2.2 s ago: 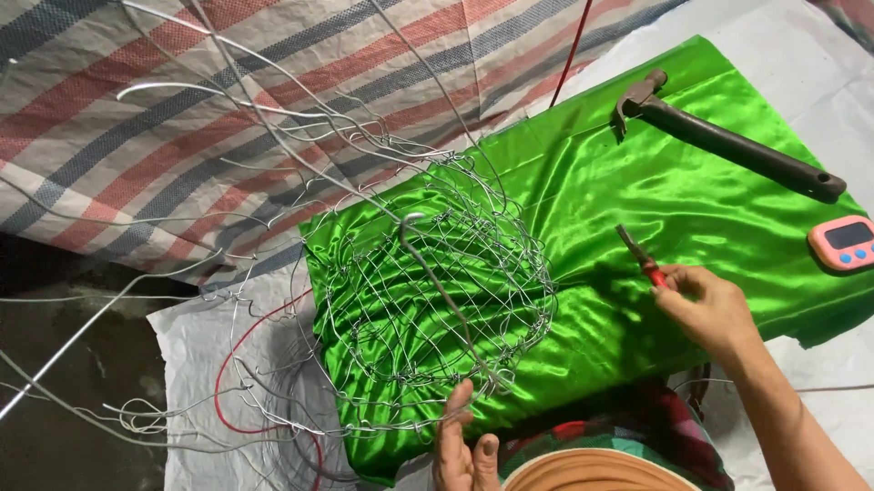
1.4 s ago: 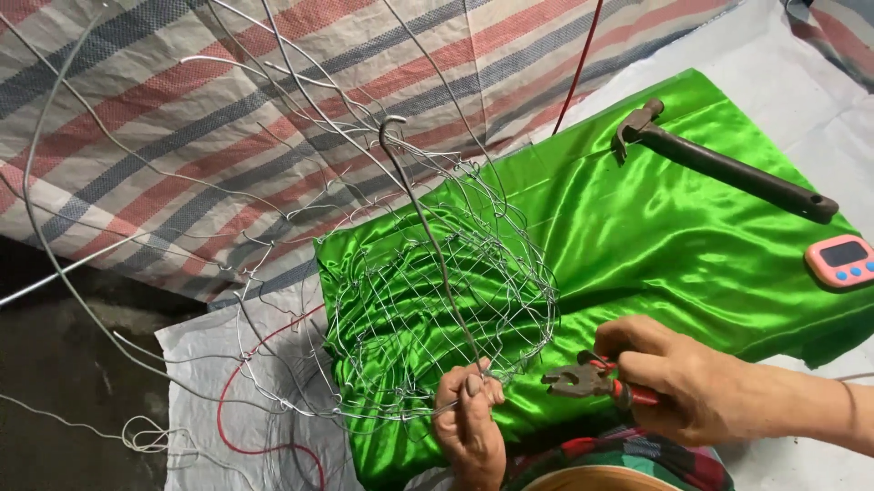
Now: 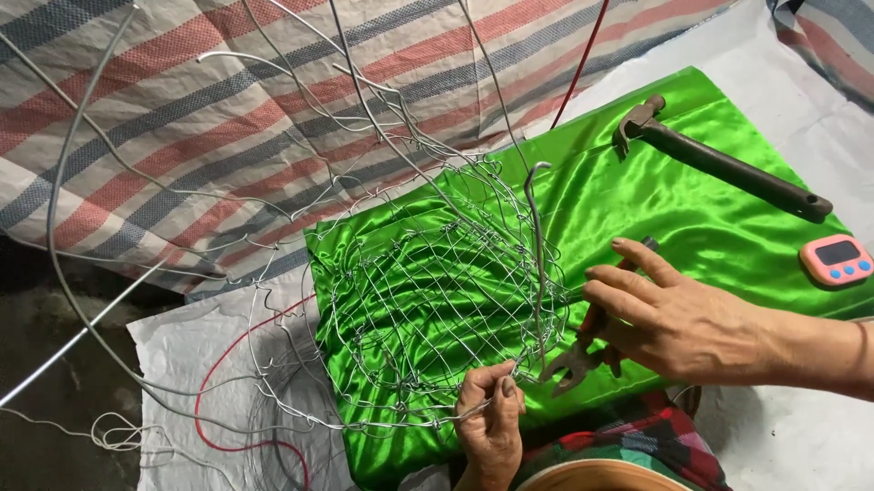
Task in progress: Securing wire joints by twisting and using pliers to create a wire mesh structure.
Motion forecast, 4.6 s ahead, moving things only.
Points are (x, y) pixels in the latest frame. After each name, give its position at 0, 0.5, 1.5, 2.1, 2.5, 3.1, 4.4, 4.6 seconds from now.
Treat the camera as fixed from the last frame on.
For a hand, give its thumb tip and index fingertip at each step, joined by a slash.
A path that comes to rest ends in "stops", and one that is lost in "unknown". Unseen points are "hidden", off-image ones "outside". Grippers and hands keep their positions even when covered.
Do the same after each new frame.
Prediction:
red-handled pliers: (594, 352) (571, 353) (556, 371) (545, 367) (543, 368) (536, 356) (526, 353) (537, 359)
wire mesh basket: (423, 311) (419, 308) (420, 308) (422, 300) (425, 302) (421, 296) stops
left hand: (514, 386)/(513, 369) (516, 385)/(516, 368) (501, 382)/(507, 355) (500, 373)/(505, 349) (499, 375)/(509, 353) (498, 372)/(511, 363) (507, 365)/(509, 343) (506, 366)/(504, 342)
right hand: (624, 348)/(598, 325) (584, 339)/(575, 322) (583, 379)/(552, 356) (574, 356)/(538, 322) (568, 350)/(534, 325) (551, 378)/(543, 351) (547, 368)/(536, 341) (568, 354)/(536, 307)

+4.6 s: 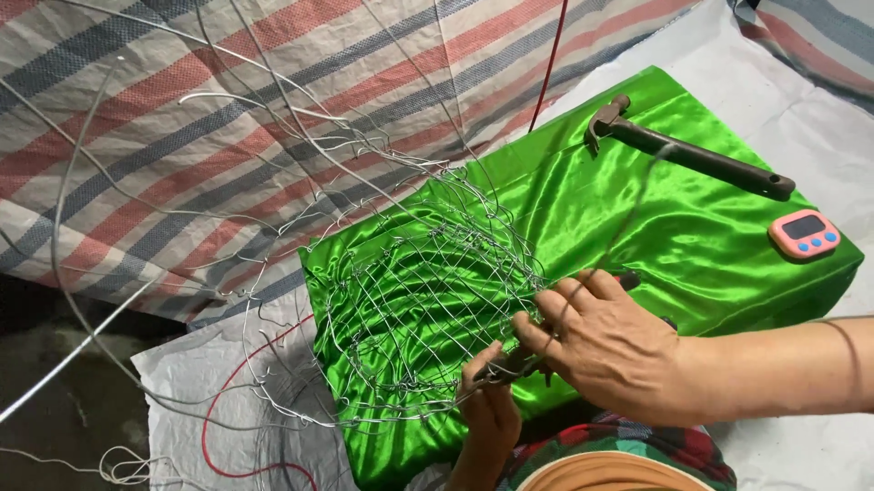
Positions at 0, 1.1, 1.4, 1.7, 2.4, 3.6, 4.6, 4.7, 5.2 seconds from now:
red-handled pliers: (524, 361) (534, 365) (550, 369) (589, 368) (613, 258) (630, 264) stops
wire mesh basket: (410, 306) (411, 309) (411, 312) (415, 312) (414, 311) (409, 297) (408, 301) (413, 296) (431, 290)
left hand: (498, 370)/(495, 346) (503, 380)/(500, 350) (511, 381)/(509, 351) (506, 382)/(512, 350) (507, 378)/(518, 355) outside/(544, 459) (397, 413)/(406, 379) (402, 410)/(405, 376) (368, 358)/(379, 320)
right hand: (556, 353)/(521, 310) (557, 359)/(520, 314) (577, 380)/(542, 321) (621, 378)/(577, 337) (620, 279)/(618, 245) (418, 341)/(369, 312) (441, 370)/(382, 319) (430, 360)/(370, 308) (530, 267)/(516, 243)

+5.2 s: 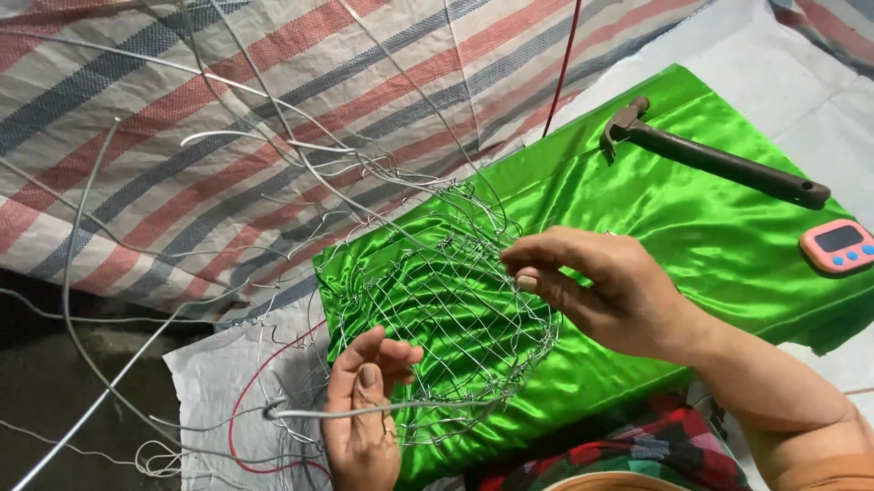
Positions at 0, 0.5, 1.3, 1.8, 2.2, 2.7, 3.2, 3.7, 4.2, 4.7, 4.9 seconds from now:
wire mesh basket: (423, 311) (441, 310) (449, 313) (445, 316) (443, 318) (445, 315) (438, 319) stops
left hand: (369, 371)/(381, 333) (500, 307)/(493, 274) (508, 310)/(506, 305) (512, 303)/(510, 300) (506, 311)/(510, 315) (531, 361)/(519, 342) (528, 382)/(530, 354) (517, 372)/(517, 347) (516, 367)/(507, 361) (520, 371)/(513, 361) (516, 371)/(515, 363)
right hand: (521, 288)/(507, 264) (544, 279)/(528, 264) (508, 281)/(497, 271) (502, 273)/(489, 249) (497, 275)/(492, 261) (527, 283)/(519, 237) (541, 337)/(517, 299) (545, 352)/(516, 325) (551, 359)/(512, 329) stops

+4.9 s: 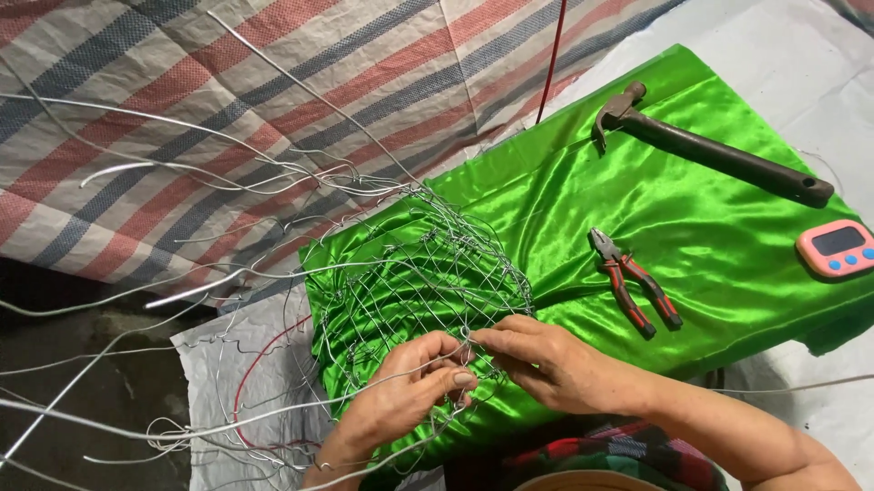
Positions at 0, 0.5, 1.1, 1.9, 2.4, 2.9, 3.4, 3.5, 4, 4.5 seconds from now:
left hand: (469, 378)/(472, 370) (470, 375)/(470, 383) (472, 373)/(473, 378) (462, 368)/(470, 365) (433, 358)/(444, 357) (408, 341)/(411, 346) (463, 411)/(472, 387) (455, 394)/(458, 379) (467, 369)/(469, 351) (485, 377)/(491, 389)
right hand: (506, 370)/(467, 342) (502, 359)/(471, 342) (504, 359)/(472, 339) (494, 369)/(470, 345) (500, 356)/(482, 341) (457, 379)/(440, 367) (465, 292)/(451, 268) (457, 298)/(440, 274) (507, 329)/(504, 296) (514, 352)/(490, 320)

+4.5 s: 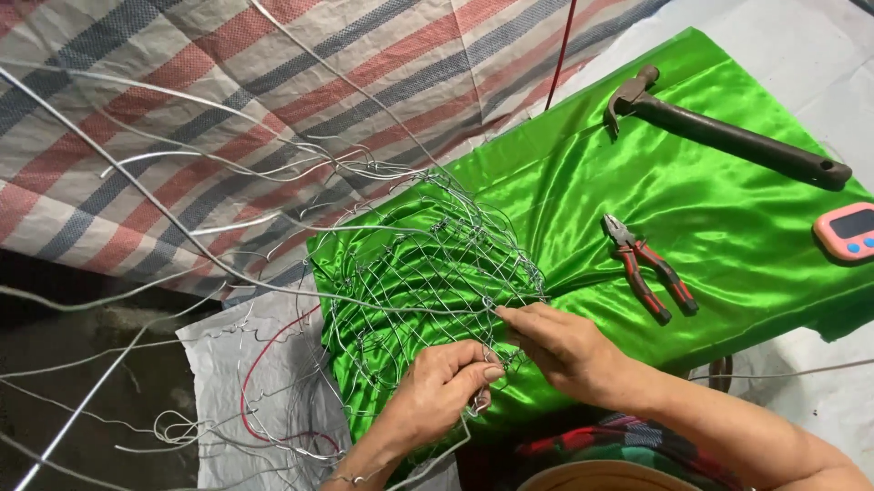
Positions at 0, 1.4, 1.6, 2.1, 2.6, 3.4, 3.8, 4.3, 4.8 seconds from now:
left hand: (493, 371)/(498, 384) (461, 366)/(470, 352) (454, 359)/(462, 350) (445, 357)/(464, 353) (388, 296)/(399, 323) (309, 261)/(333, 275) (332, 324)/(321, 284) (405, 314)/(385, 250) (340, 269)/(356, 225)
right hand: (521, 347)/(497, 314) (479, 346)/(467, 343) (473, 334)/(473, 357) (474, 327)/(474, 347) (471, 344)/(483, 368) (467, 344)/(469, 356) (490, 340)/(484, 342) (488, 292)/(452, 272) (480, 291)/(459, 283)

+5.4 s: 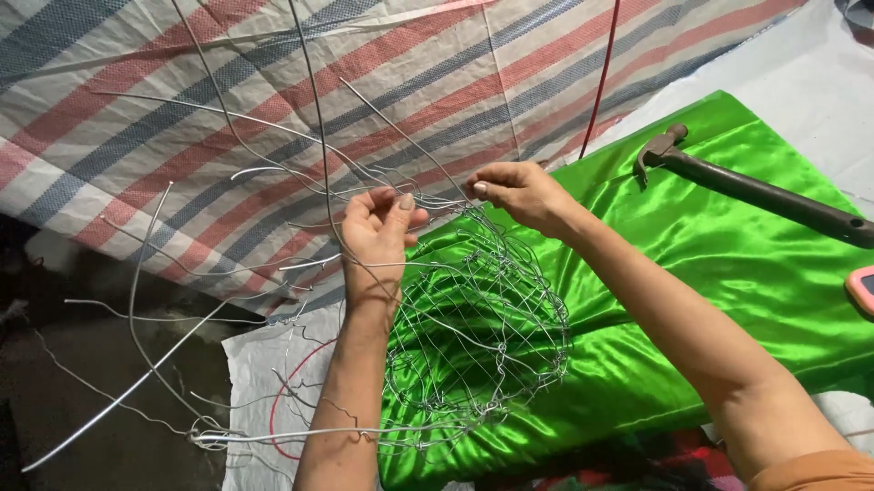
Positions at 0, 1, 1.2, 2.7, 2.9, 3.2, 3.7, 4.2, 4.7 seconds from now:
left hand: (404, 196)/(388, 189) (464, 286)/(487, 290) (454, 256)/(461, 246) unknown
right hand: (474, 191)/(466, 186) (452, 201)/(452, 200) (455, 204)/(453, 202) (587, 355)/(559, 329) (595, 356)/(563, 328) (560, 370)/(540, 330) (556, 375)/(537, 348) (568, 385)/(537, 356) (564, 405)/(537, 377)

